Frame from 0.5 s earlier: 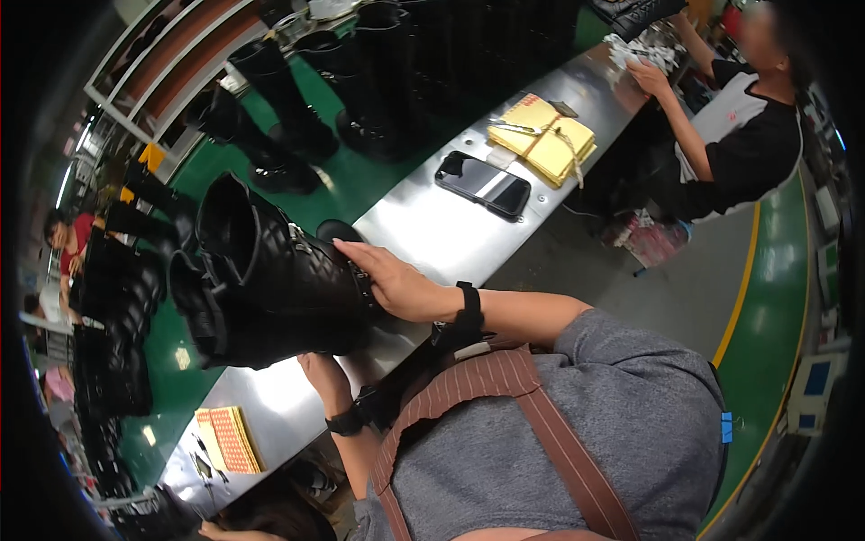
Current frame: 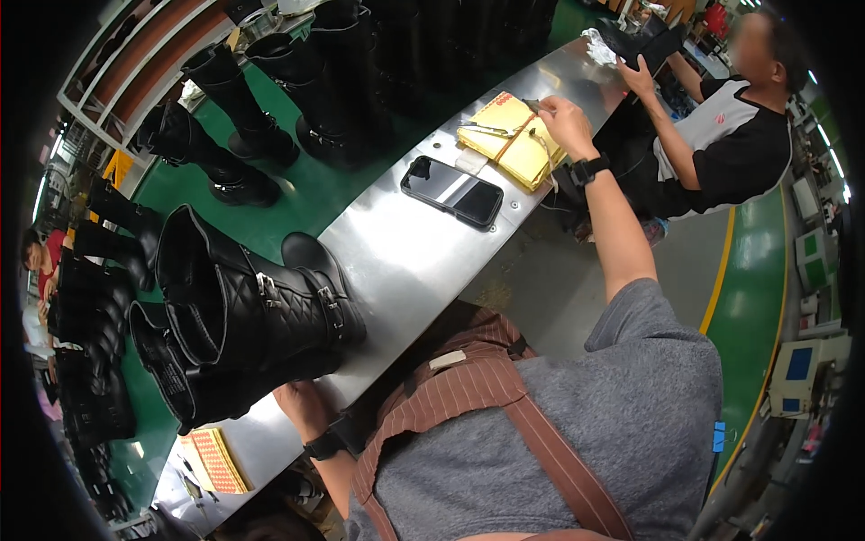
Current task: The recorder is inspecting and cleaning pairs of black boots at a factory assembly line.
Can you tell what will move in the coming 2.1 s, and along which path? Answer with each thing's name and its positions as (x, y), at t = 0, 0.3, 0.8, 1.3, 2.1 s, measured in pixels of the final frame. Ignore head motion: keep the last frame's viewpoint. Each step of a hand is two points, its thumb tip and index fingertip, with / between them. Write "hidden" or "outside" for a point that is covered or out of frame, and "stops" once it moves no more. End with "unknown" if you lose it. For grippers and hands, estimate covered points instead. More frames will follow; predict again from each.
right hand: (537, 110)/(541, 107) (553, 110)/(551, 100) (508, 108)/(502, 102) (508, 109)/(504, 107) (496, 91)/(502, 97)

